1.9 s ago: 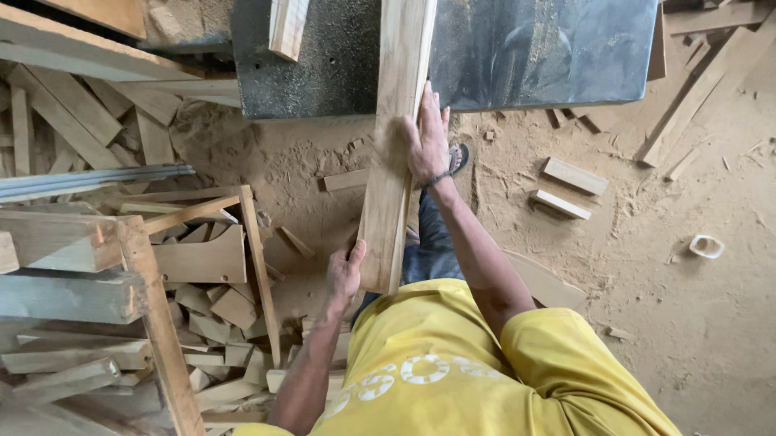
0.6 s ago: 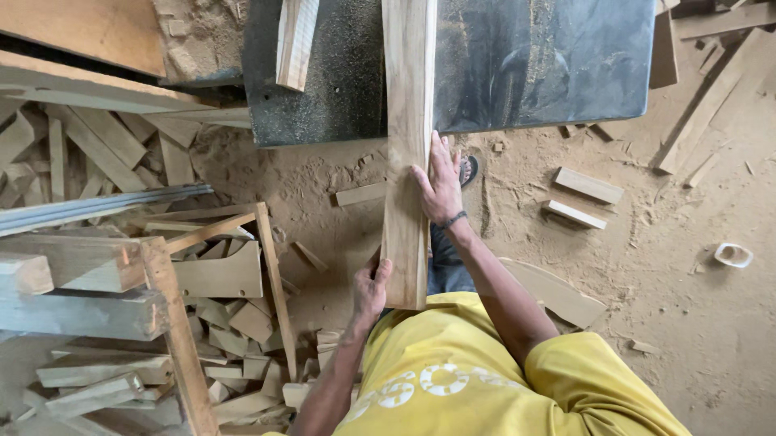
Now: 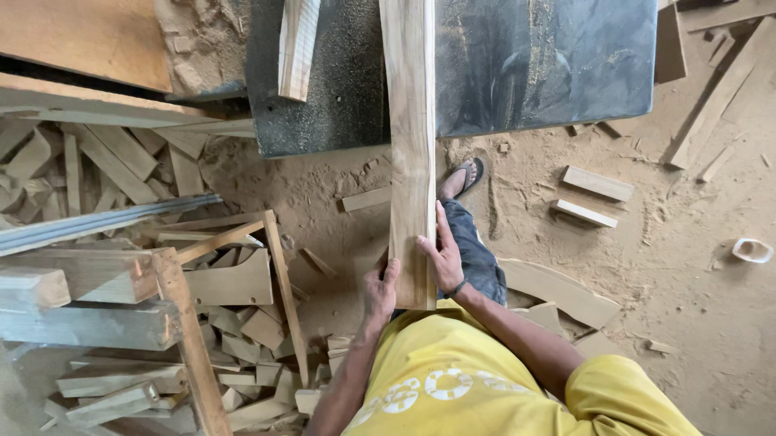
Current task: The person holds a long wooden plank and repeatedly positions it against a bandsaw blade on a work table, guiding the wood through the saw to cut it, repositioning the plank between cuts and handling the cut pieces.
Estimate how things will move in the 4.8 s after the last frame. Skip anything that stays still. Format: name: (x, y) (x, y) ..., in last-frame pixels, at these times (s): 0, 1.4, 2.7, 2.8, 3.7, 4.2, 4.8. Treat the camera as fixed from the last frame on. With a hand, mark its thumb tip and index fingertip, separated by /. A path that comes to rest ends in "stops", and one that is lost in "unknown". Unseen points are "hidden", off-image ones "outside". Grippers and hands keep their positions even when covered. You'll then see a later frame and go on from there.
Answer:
long wooden plank: (412, 145) (413, 142) (412, 134) (412, 135) (410, 124) (410, 124) (409, 117)
left hand: (395, 262)/(394, 249) (398, 259)/(401, 248) (395, 246)/(395, 234) (395, 244)/(395, 233) (387, 234)/(390, 227) (388, 227)/(392, 222) (391, 217)/(392, 207)
right hand: (419, 239)/(439, 203) (423, 236)/(439, 203) (421, 222)/(437, 190) (421, 221)/(437, 188) (413, 209)/(432, 177) (413, 202)/(433, 169) (416, 192)/(435, 160)

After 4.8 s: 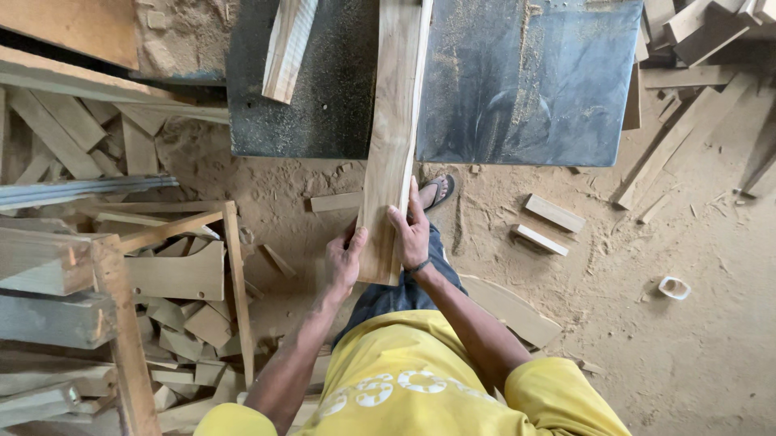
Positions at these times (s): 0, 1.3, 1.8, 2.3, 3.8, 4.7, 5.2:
long wooden plank: (393, 133) (393, 123) (393, 117) (393, 114) (395, 118) (396, 116) (396, 111)
left hand: (363, 231)/(365, 220) (365, 213)/(369, 213) (365, 204)/(366, 194) (367, 197)/(368, 190) (372, 202)/(373, 197) (373, 193)/(373, 186) (372, 188)/(375, 186)
right hand: (391, 209)/(413, 179) (393, 189)/(416, 159) (393, 181)/(417, 151) (396, 174)/(420, 145) (399, 180)/(421, 152) (401, 213)/(420, 182) (399, 209)/(418, 178)

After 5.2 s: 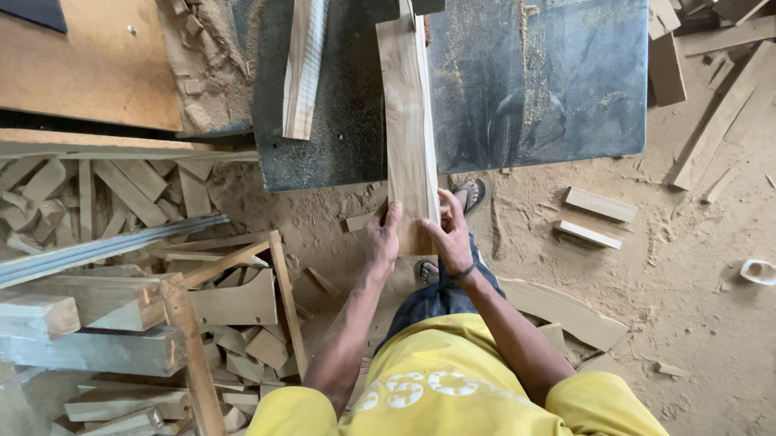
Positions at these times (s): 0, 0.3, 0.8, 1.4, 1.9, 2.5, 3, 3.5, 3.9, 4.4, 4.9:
long wooden plank: (410, 128) (409, 128) (408, 125) (406, 123) (407, 119) (407, 116) (406, 112) (406, 109) (407, 106) (406, 102) (407, 98)
left hand: (396, 205)/(400, 203) (395, 202)/(399, 196) (401, 207)/(392, 188) (409, 207)/(385, 180) (408, 200)/(387, 174) (410, 191)/(389, 167) (411, 184)/(387, 156) (410, 175)/(388, 148) (412, 170)/(388, 145) (411, 160)/(389, 137) (411, 151)/(389, 128)
right hand: (424, 222)/(441, 189) (425, 205)/(440, 174) (426, 198)/(441, 169) (432, 190)/(439, 169) (430, 183)/(437, 164) (433, 175)/(438, 155) (432, 166)/(440, 145) (433, 158)/(439, 138) (434, 151)/(439, 131) (433, 142)/(439, 122) (433, 131)/(438, 112)

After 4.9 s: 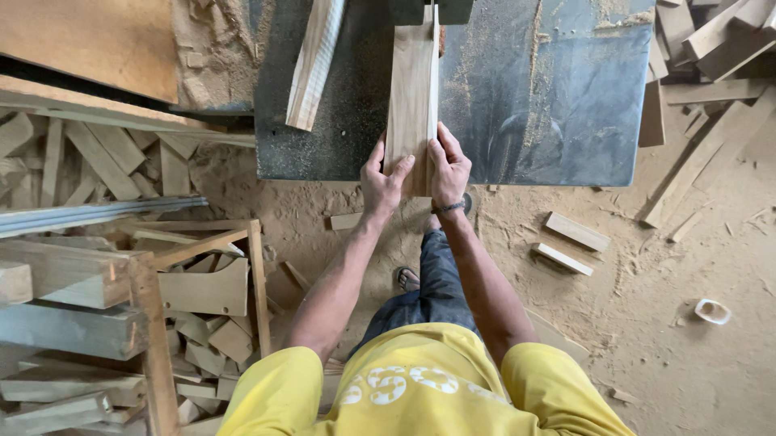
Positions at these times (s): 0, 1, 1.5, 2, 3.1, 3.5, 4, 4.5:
left hand: (411, 157)/(391, 131) (393, 156)/(388, 136) (393, 144)/(388, 126) (394, 139)/(389, 121) (390, 140)/(391, 129) (390, 129)/(388, 116) (393, 124)/(392, 107) (394, 115)/(396, 100)
right hand: (434, 140)/(441, 122) (422, 204)/(439, 157) (423, 194)/(440, 148) (422, 192)/(440, 145) (424, 191)/(442, 147) (425, 183)/(443, 140) (431, 177)/(444, 134) (438, 168)/(445, 127)

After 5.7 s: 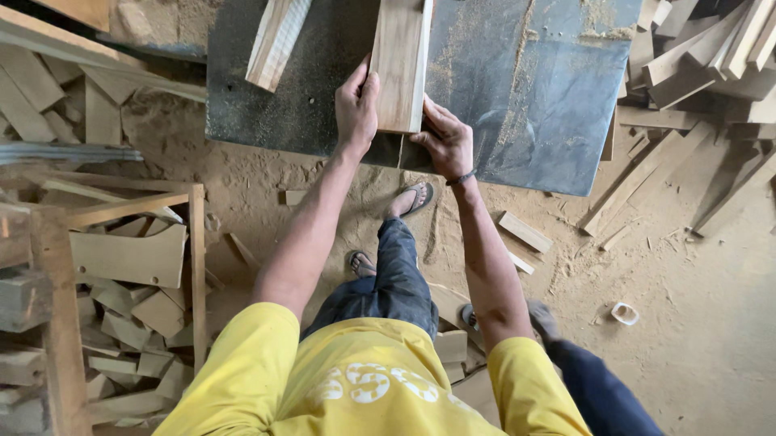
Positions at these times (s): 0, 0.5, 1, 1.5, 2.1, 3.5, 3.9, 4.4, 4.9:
long wooden plank: (401, 61) (403, 59) (405, 53) (403, 51) (403, 53) (407, 41) (410, 41) (412, 32) (414, 25)
left hand: (376, 64)/(375, 42) (378, 52)/(374, 29) (382, 38)/(380, 14) (380, 49)/(377, 30) (383, 43)/(380, 23) (388, 11)/outside (389, 1)/outside outside outside
right hand: (408, 137)/(422, 93) (409, 127)/(424, 81) (411, 118)/(426, 71) (412, 124)/(427, 81) (414, 119)/(428, 81) (412, 88)/(428, 48) (412, 81)/(427, 35) (414, 67)/(429, 22) (414, 51)/(432, 3)

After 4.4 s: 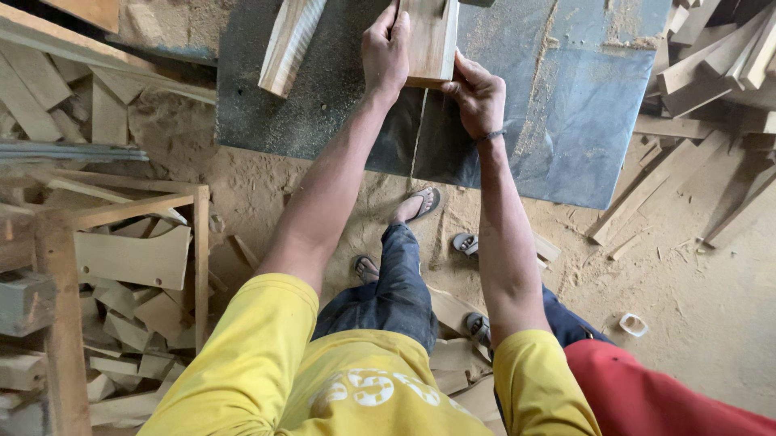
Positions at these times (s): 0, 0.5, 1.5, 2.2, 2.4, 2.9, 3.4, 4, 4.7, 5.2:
long wooden plank: (429, 39) (431, 31) (431, 18) (428, 11) (411, 5) outside (356, 62) (374, 191) (403, 197) (400, 194)
thin pale wooden offcut strip: hidden hidden hidden hidden outside outside (566, 10) hidden hidden hidden
left hand: outside outside outside outside outside outside (334, 175)/(297, 117) (346, 335)/(317, 286) (351, 308)/(355, 281) (350, 303)/(357, 280)
right hand: (430, 74)/(447, 28) (431, 58)/(450, 9) (437, 18)/outside outside outside (533, 13)/outside (561, 113)/(574, 87) (395, 200)/(404, 184) (427, 139)/(447, 106) (424, 129)/(449, 93)

